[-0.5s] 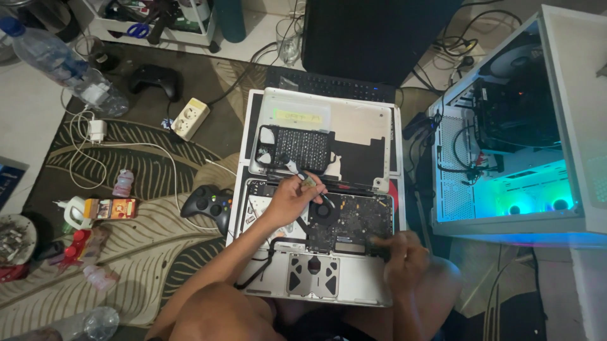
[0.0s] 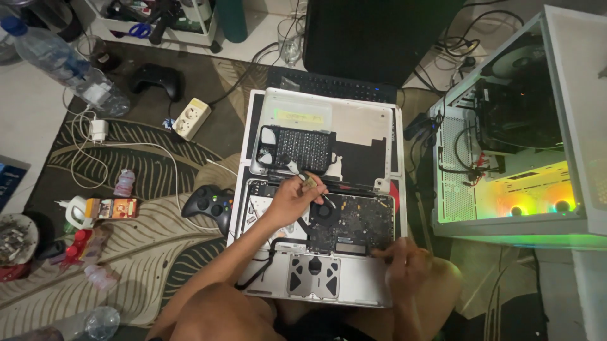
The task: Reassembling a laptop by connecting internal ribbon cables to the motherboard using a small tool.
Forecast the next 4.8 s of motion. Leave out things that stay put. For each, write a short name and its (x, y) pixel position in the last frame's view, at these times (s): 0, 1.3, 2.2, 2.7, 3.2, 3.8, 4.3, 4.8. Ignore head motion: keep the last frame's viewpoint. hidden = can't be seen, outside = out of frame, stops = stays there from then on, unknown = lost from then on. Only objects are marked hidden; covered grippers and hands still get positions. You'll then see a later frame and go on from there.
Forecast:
small wooden-handled brush: (383, 253) (379, 249) (381, 241) (381, 242) (379, 244) (375, 242) (383, 237) (378, 235)

